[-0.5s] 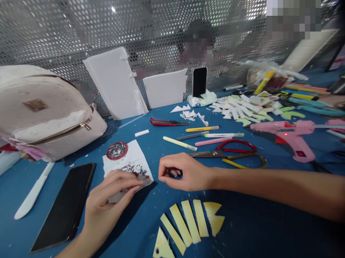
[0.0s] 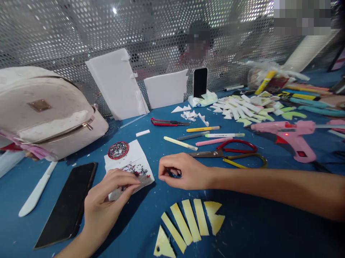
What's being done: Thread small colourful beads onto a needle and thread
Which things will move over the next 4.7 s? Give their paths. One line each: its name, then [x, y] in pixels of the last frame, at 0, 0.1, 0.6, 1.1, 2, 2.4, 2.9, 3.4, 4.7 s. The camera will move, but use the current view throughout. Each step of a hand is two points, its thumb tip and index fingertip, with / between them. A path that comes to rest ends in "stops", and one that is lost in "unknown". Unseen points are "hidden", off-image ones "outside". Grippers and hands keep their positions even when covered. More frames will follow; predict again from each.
thin needle with thread: [156, 179] [156, 179] [154, 183] [155, 191] [156, 178] [158, 171] [156, 164] stops
left hand: [135, 184]/[139, 187] [134, 182]/[138, 186] [141, 183]/[145, 189] [151, 190]/[145, 202] [149, 194]/[146, 205] [150, 197]/[145, 210] [145, 177]/[146, 177] [142, 174]/[142, 176] [146, 181]/[145, 181]
right hand: [162, 178]/[164, 180] [162, 178]/[164, 180] [162, 182]/[164, 184] [162, 195]/[157, 193] [159, 170]/[156, 174] [160, 161]/[159, 165] [160, 160]/[162, 162] stops

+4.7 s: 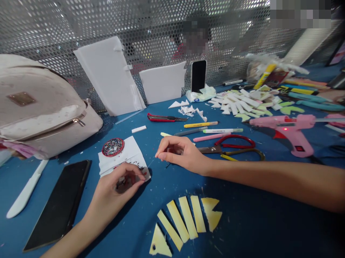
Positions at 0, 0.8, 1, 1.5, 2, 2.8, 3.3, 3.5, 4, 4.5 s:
thin needle with thread: [152, 161] [151, 162] [152, 161] [153, 156] [153, 156] [152, 161] [152, 161] [152, 161] [150, 169] [151, 178]
left hand: [141, 179]/[140, 178] [142, 180]/[142, 179] [141, 178]/[138, 178] [136, 173]/[135, 172] [126, 168]/[128, 168] [127, 173]/[129, 175] [129, 174]/[130, 174] [129, 173]/[129, 174] [134, 176]/[137, 179] [144, 178]/[149, 181]
right hand: [158, 156]/[160, 158] [156, 157]/[159, 159] [156, 157]/[159, 159] [156, 153]/[158, 156] [156, 154]/[160, 157] [155, 160]/[159, 163] [155, 159]/[159, 163] [155, 159]/[160, 162] [155, 170]/[153, 170] [152, 183]/[153, 180]

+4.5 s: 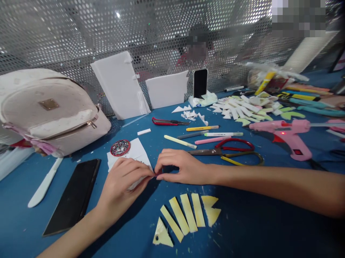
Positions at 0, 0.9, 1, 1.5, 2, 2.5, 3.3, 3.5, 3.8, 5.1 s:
thin needle with thread: [155, 175] [155, 182] [154, 183] [155, 184] [154, 179] hidden hidden hidden hidden hidden
left hand: [149, 175]/[154, 178] [128, 186]/[132, 193] [129, 186]/[132, 193] [134, 179]/[139, 184] [147, 178]/[152, 183] [118, 186]/[118, 192] [115, 198]/[113, 203] [115, 200]/[112, 203] [117, 198]/[115, 203] [117, 198]/[115, 202]
right hand: [156, 179]/[157, 177] [156, 182]/[157, 181] [156, 185]/[156, 183] [156, 187]/[158, 186] [155, 187]/[155, 182] [155, 181]/[157, 183] [157, 183]/[159, 187] stops

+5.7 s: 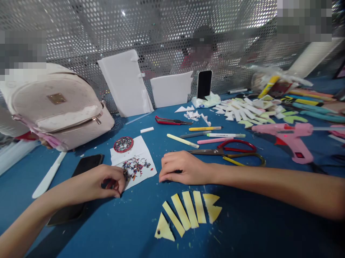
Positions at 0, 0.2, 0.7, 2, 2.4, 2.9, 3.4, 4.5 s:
left hand: [120, 195]/[119, 197] [118, 194]/[118, 198] [117, 193]/[121, 199] [117, 193]/[119, 198] [120, 183]/[121, 186] [151, 180]/[150, 183] [149, 182]/[149, 181] [150, 183]/[151, 179]
right hand: [160, 179]/[161, 183] [160, 180]/[160, 183] [160, 179]/[160, 183] [160, 179]/[160, 182] [161, 175]/[156, 177] [160, 173]/[159, 172] [161, 177]/[162, 178] [162, 175]/[165, 178]

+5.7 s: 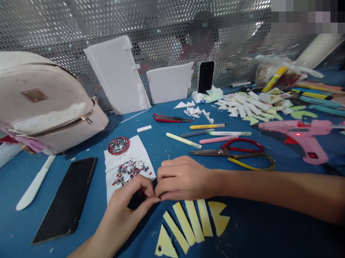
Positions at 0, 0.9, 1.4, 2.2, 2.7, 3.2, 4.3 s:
left hand: [155, 193]/[151, 197] [152, 207]/[162, 212] [156, 215]/[167, 218] [123, 164]/[123, 165] [120, 164]/[123, 163] [118, 164]/[124, 163] [119, 164]/[121, 163]
right hand: [159, 200]/[159, 194] [161, 169]/[162, 170] [160, 176]/[158, 179] [160, 172]/[161, 174] stops

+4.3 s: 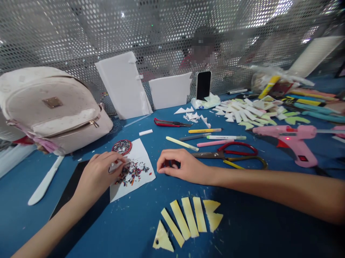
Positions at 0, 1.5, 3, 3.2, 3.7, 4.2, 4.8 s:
thin needle with thread: [157, 173] [157, 173] [157, 172] [157, 171] [158, 165] [161, 160] [161, 158]
left hand: [122, 165]/[124, 164] [125, 163]/[126, 165] [143, 179]/[144, 184] [142, 178]/[141, 183] [144, 180]/[143, 181] [142, 179]/[141, 177] [142, 178]/[140, 176]
right hand: [159, 172]/[159, 174] [159, 172]/[160, 174] [159, 171]/[160, 173] [159, 171]/[160, 172] [160, 161]/[162, 164] [163, 157]/[165, 160] [162, 155]/[165, 158]

